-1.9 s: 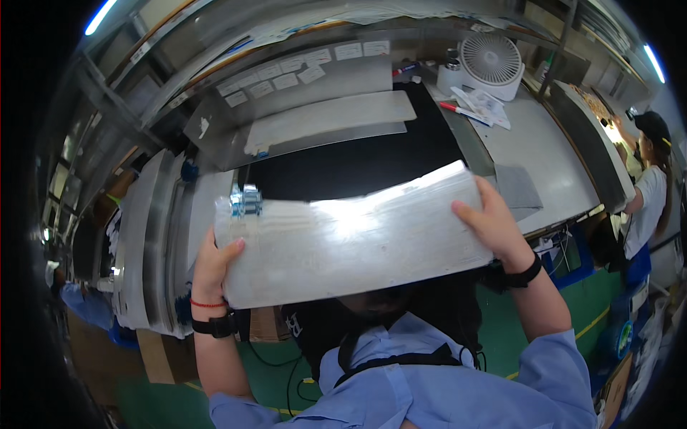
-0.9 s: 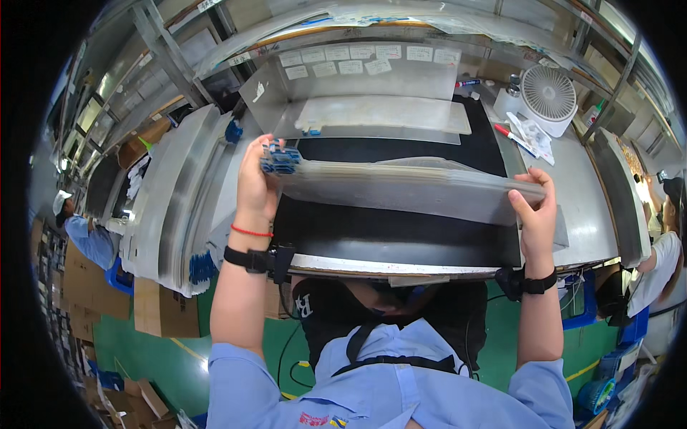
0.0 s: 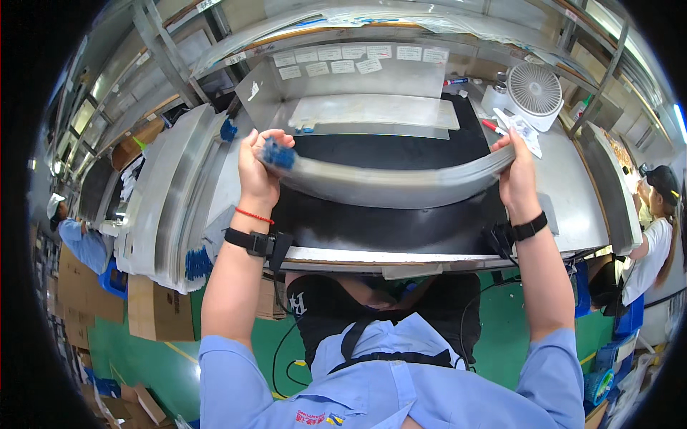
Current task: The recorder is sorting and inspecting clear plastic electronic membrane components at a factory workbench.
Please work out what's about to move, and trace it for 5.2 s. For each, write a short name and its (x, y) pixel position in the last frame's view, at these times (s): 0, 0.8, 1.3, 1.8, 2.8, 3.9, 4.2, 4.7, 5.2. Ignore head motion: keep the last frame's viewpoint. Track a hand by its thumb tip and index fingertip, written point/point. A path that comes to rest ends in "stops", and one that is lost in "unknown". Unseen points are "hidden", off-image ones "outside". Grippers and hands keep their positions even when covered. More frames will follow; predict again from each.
stack of clear plastic membranes with blue tabs: (386, 184) (403, 194) (400, 195) (395, 195) (405, 189) stops
left hand: (254, 133)/(279, 129) (296, 159)/(300, 159) (321, 159)/(324, 164) (333, 155)/(330, 165) (351, 134)/(363, 127) (345, 133)/(356, 124) (347, 136)/(356, 129) (344, 132)/(355, 123) (344, 132)/(356, 129)
right hand: (511, 132)/(502, 141) (523, 207)/(527, 197) (428, 224)/(416, 150) (428, 179)/(424, 139) (438, 156)/(440, 145) (441, 151)/(441, 138) stops

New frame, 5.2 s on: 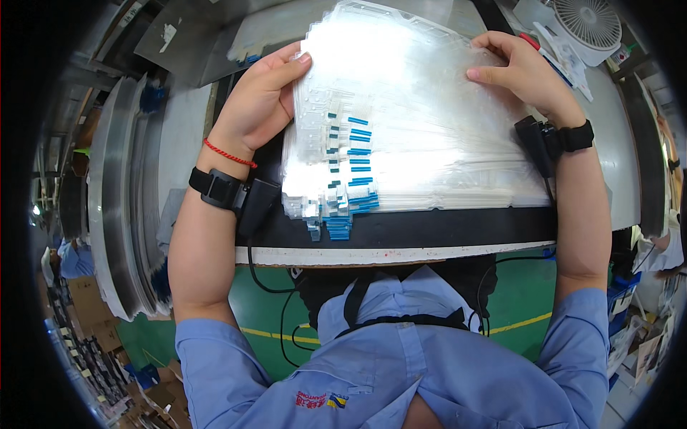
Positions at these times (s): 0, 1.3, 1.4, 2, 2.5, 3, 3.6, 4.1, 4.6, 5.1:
thin batch of clear membranes: hidden (349, 37) (349, 37) (362, 31) hidden hidden hidden hidden hidden hidden
left hand: (304, 55)/(327, 45) (219, 60)/(230, 52) (218, 60)/(226, 52) (268, 42)/(290, 33) (315, 59)/(328, 33) (312, 57)/(323, 34) (308, 58)/(323, 41) (310, 63)/(322, 43) (305, 56)/(323, 40) (307, 55)/(324, 38)
right hand: (471, 74)/(472, 55) (467, 91)/(459, 66) (466, 91)/(459, 66) (467, 84)/(472, 68) (465, 81)/(464, 59) (464, 78)/(464, 60) (466, 74)/(462, 53) (464, 72)/(466, 55) (467, 70)/(471, 54) (462, 75)/(470, 52)

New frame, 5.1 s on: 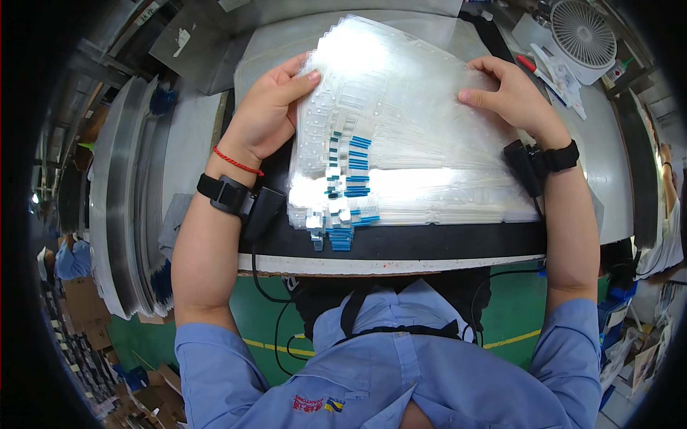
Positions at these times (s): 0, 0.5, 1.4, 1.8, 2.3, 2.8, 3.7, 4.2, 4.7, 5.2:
stack of clear plastic membranes with blue tabs: (415, 142) (415, 140) (412, 139) (409, 141) (411, 147) (413, 183) (417, 150) (412, 147) stops
thin batch of clear membranes: hidden hidden hidden hidden hidden (378, 80) (369, 44) hidden hidden hidden
left hand: (317, 73)/(333, 56) (317, 72)/(333, 58) (307, 64)/(330, 59) (303, 63)/(331, 50) (305, 59)/(329, 52) (275, 58)/(291, 46) (318, 78)/(338, 56) (316, 73)/(334, 59) (314, 75)/(334, 57) (319, 79)/(333, 57)
right hand: (461, 96)/(469, 74) (465, 93)/(476, 77) (477, 76)/(489, 65) (463, 88)/(474, 72) (454, 102)/(458, 66) (485, 54)/(491, 31) (466, 101)/(468, 88) (465, 95)/(467, 85) (465, 87)/(471, 81) (468, 97)/(474, 91)

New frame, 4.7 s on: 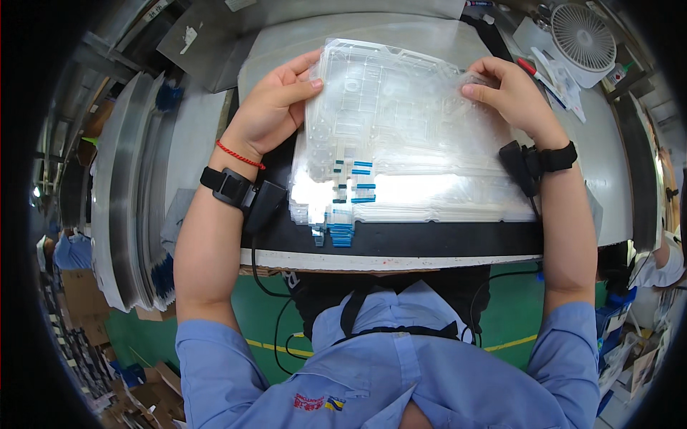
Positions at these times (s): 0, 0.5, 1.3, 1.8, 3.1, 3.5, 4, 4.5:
stack of clear plastic membranes with blue tabs: (413, 144) (413, 146) (412, 144) (408, 143) (412, 143) (412, 145) (414, 182) (413, 163)
thin batch of clear membranes: hidden hidden hidden hidden hidden hidden (384, 79) (364, 52)
left hand: (320, 75)/(339, 58) (324, 78)/(338, 58) (322, 72)/(340, 59) (314, 63)/(340, 58) (318, 71)/(334, 59) (315, 66)/(331, 57) (298, 66)/(314, 46) (231, 60)/(228, 55)
right hand: (466, 89)/(472, 84) (469, 99)/(475, 94) (466, 98)/(474, 84) (462, 92)/(471, 78) (469, 93)/(478, 79) (466, 94)/(472, 78) (477, 68)/(478, 47) (460, 129)/(457, 109)

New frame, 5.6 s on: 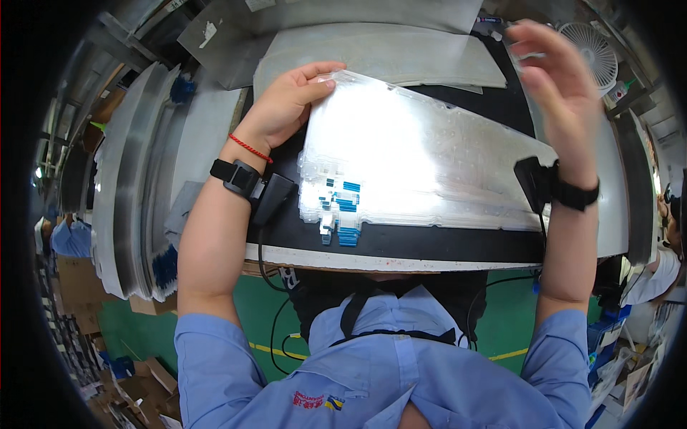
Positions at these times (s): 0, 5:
stack of clear plastic membranes with blue tabs: (413, 163) (474, 185)
left hand: (335, 80)/(347, 68) (187, 387)/(191, 407)
right hand: (535, 79)/(530, 35) (594, 366)/(602, 385)

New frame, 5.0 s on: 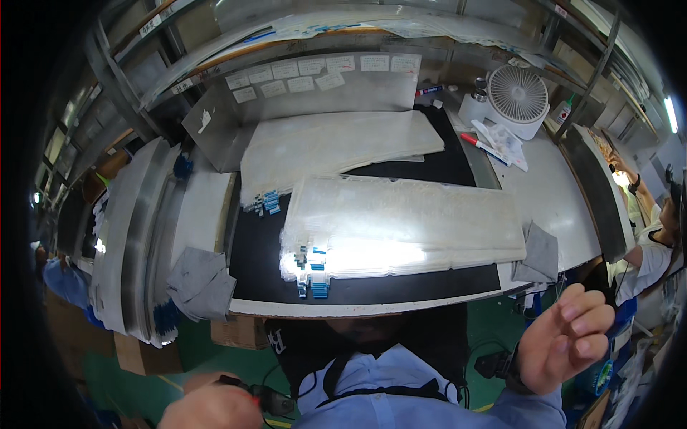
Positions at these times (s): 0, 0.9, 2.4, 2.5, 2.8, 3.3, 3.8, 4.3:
stack of clear plastic membranes with blue tabs: (406, 227) (406, 227) (387, 210) (387, 210) (383, 211) (377, 216) stops
left hand: (177, 418)/outside (352, 210)/(343, 215) (274, 139)/(288, 139) (280, 139)/(294, 139) (307, 146)/(331, 145) (316, 161)/(330, 141) (323, 167)/(330, 149) (318, 160)/(329, 145)
right hand: (560, 346)/(575, 357) (434, 159)/(432, 136) (444, 171)/(444, 167) (444, 171)/(443, 167) (437, 174)/(438, 169) (413, 185)/(414, 169) (423, 180)/(423, 162) (429, 173)/(436, 167)

